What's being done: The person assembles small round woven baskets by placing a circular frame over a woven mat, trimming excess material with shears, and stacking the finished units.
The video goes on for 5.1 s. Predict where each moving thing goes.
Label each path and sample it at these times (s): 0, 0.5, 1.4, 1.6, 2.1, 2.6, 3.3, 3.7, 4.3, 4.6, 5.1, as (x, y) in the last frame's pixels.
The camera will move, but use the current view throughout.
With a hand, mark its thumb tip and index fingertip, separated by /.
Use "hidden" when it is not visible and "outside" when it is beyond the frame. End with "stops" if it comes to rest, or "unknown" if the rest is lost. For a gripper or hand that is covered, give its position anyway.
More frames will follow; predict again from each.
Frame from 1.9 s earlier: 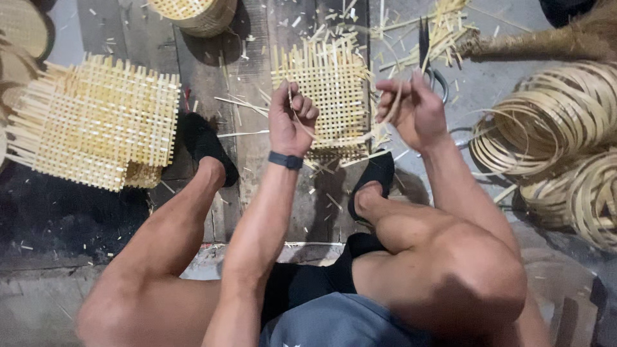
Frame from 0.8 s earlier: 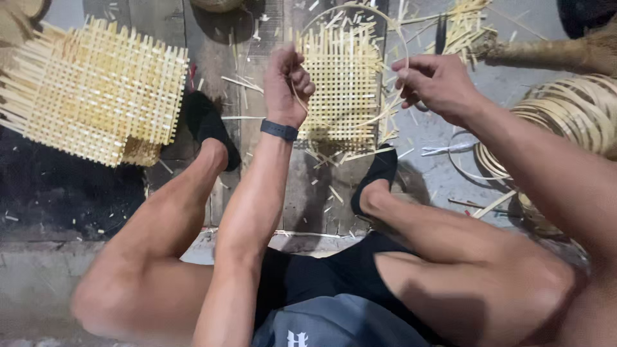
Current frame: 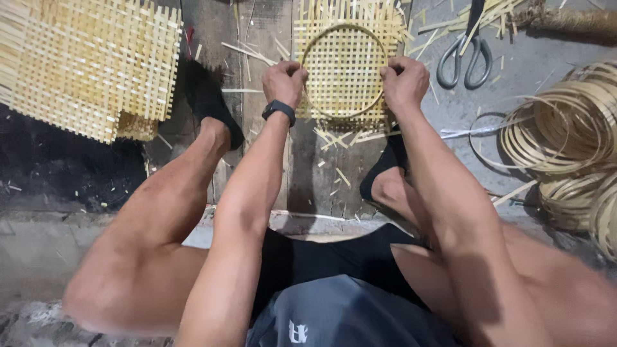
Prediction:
thin bamboo hoop: (344, 71) (347, 75) (350, 76) (353, 77) (346, 71) (342, 77) (341, 81) (344, 61) (357, 56) (354, 66) (361, 72)
woven bamboo mat: (347, 62) (347, 62) (347, 62) (354, 62) (346, 40) (344, 49) (341, 61) (345, 52) (367, 66) (374, 79) (377, 71)
round wooden mold: hidden hidden hidden hidden hidden hidden hidden hidden (357, 49) (352, 64) (359, 72)
left hand: (302, 69)/(298, 64) (305, 75)/(298, 70) (319, 38)/(318, 29) (343, 34)/(341, 30) (340, 35)/(337, 32) (335, 32)/(330, 38) (308, 63)/(311, 67) (310, 63)/(309, 50) (325, 82)/(333, 71) (312, 73)/(314, 63) (298, 51)/(297, 45)
right hand: (385, 70)/(390, 63) (387, 71)/(391, 66) (348, 106)/(348, 126) (336, 117)/(335, 130) (350, 45)/(353, 22) (359, 17)/(356, 24) (320, 38)/(342, 42) (382, 53)/(388, 56) (398, 25)/(391, 32) (398, 46)/(398, 11) (343, 107)/(339, 56)

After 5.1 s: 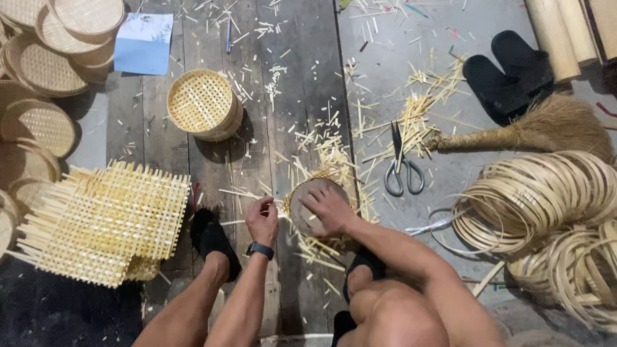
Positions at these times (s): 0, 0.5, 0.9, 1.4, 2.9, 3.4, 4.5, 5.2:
large metal shears: (401, 164) (401, 164) (401, 164) (397, 168) (370, 199) (365, 196) (357, 196) (359, 199)
left hand: (272, 202)/(271, 198) (342, 237)/(339, 222) (361, 246)/(358, 225) (327, 223)/(311, 195) (336, 212)/(309, 187) (328, 222)/(317, 186) (329, 227)/(324, 192) (324, 234)/(328, 198)
right hand: (313, 234)/(302, 199) (313, 223)/(306, 189) (311, 227)/(311, 198) (379, 204)/(393, 190) (376, 210)/(384, 199) (374, 204)/(381, 195) (366, 209)/(371, 192) (371, 211)/(379, 198)

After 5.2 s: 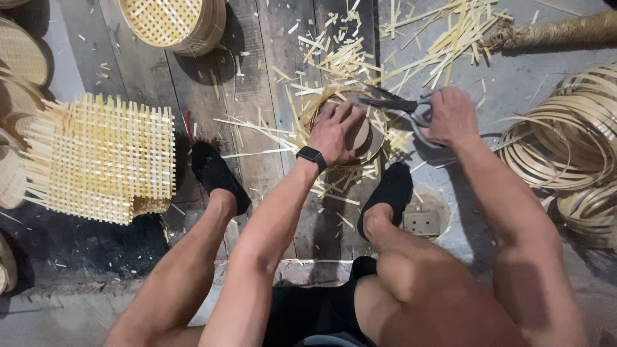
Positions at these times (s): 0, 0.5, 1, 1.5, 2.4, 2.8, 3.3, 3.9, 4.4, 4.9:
large metal shears: (405, 107) (399, 109) (394, 106) (392, 106) (397, 120) (398, 114) (391, 109) (384, 108) (385, 108) (421, 88)
left hand: (353, 154)/(362, 109) (362, 148)/(345, 108) (361, 146)/(341, 107) (360, 147)/(335, 106) (362, 139)/(330, 104) (359, 149)/(341, 104) (360, 148)/(342, 106) (352, 162)/(354, 116) (351, 159)/(348, 112) (347, 163)/(352, 117)
right hand: (420, 121)/(436, 103) (413, 119)/(426, 106) (406, 119)/(423, 102) (407, 117)/(420, 104) (408, 134)/(424, 122) (409, 132)/(427, 111) (408, 121)/(421, 107) (402, 121)/(415, 102) (401, 123)/(415, 104) (431, 110)/(443, 97)

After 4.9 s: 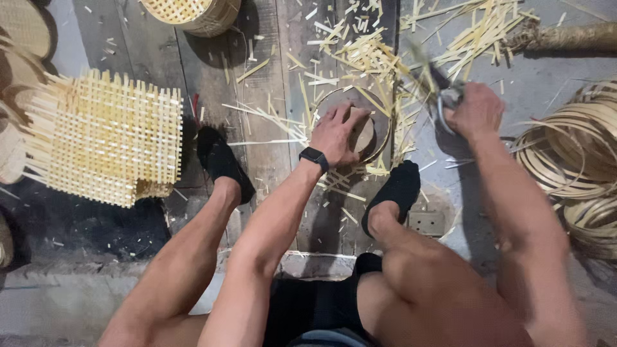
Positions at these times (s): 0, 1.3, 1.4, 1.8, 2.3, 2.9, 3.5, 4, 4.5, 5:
thin bamboo hoop: (352, 125) (360, 133) (360, 132) (364, 131) (364, 134) (352, 127) (329, 120) (330, 104) (243, 1) outside
woven bamboo mat: hidden hidden hidden hidden hidden (352, 127) (329, 120) (329, 104) (244, 3) outside
round wooden mold: (353, 127) (360, 135) (360, 135) (363, 131) (363, 132) (379, 130) (427, 136) (423, 130) (417, 126) (410, 120)
large metal shears: (440, 85) (467, 86) stops
left hand: (357, 158)/(365, 112) (329, 127)/(325, 130) (329, 125)/(324, 129) (334, 149)/(336, 155) (335, 152)/(329, 156) (323, 110)/(331, 117) (351, 155)/(349, 138) (365, 129)/(358, 112) (264, 57)/(261, 36) (215, 19)/(221, 12)
right hand: (445, 108)/(458, 95) (395, 134)/(397, 136) (394, 132)/(397, 134) (389, 151)/(389, 154) (394, 141)/(404, 140) (386, 137)/(387, 122) (449, 140)/(436, 119) (441, 134)/(426, 120) (436, 129)/(426, 113) (432, 123)/(422, 106)

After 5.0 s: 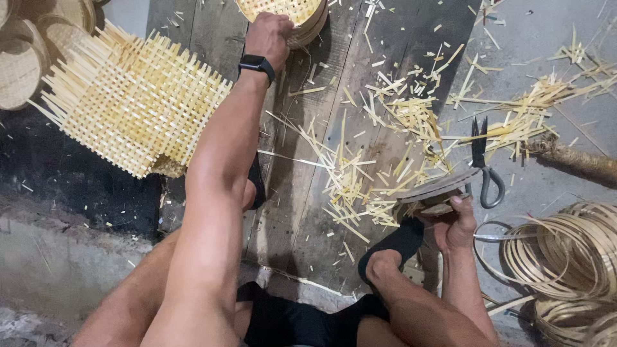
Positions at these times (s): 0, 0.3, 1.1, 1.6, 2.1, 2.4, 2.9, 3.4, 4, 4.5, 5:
round wooden mold: (436, 191) (422, 179) (378, 153) (380, 153) (371, 154) hidden hidden hidden hidden hidden hidden
woven bamboo mat: (154, 104) (154, 104) (142, 104) (149, 102) (280, 96) (382, 168) stops
thin bamboo hoop: hidden hidden hidden hidden hidden (510, 255) (510, 255) (510, 255) (521, 264) (441, 260) (402, 244)
woven bamboo mat: hidden hidden hidden hidden (173, 94) (184, 99) stops
left hand: (282, 31)/(290, 27) (316, 79)/(318, 65) (217, 129)/(189, 103) (198, 124)/(174, 102) (271, 142)/(279, 123) (356, 202)/(367, 189) (340, 155)/(332, 147) (314, 145)/(303, 132) (364, 165)/(362, 154) (416, 206)/(424, 227) (377, 161)/(380, 195)
right hand: (454, 200)/(446, 181) (449, 188)/(430, 168) (392, 183)/(386, 188) (397, 186)/(389, 193) (424, 180)/(407, 180) (407, 174)/(412, 168) (408, 175)/(421, 171) (479, 249)/(493, 247) (575, 268)/(581, 258) (433, 269)/(446, 266) (376, 221)/(397, 213)

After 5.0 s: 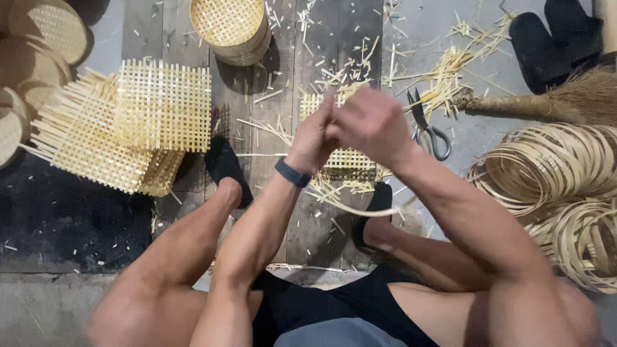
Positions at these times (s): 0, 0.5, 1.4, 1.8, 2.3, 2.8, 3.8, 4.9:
thin bamboo hoop: (366, 169) (341, 128) (332, 123) (344, 129) (335, 140) (332, 140) (335, 147) (334, 155)
left hand: (321, 92)/(332, 121) (295, 93)/(300, 109) (278, 95)/(282, 115) (303, 120)/(304, 120) (304, 139)/(300, 135) (302, 138)/(299, 135) (307, 130)/(303, 119) (328, 114)/(327, 117)
right hand: (329, 120)/(342, 110) (392, 88)/(379, 107) (386, 101)/(375, 121) (379, 123)/(379, 119) (367, 135)/(371, 130) (365, 137)/(370, 133) (360, 145)/(361, 153) (343, 112)/(343, 115)

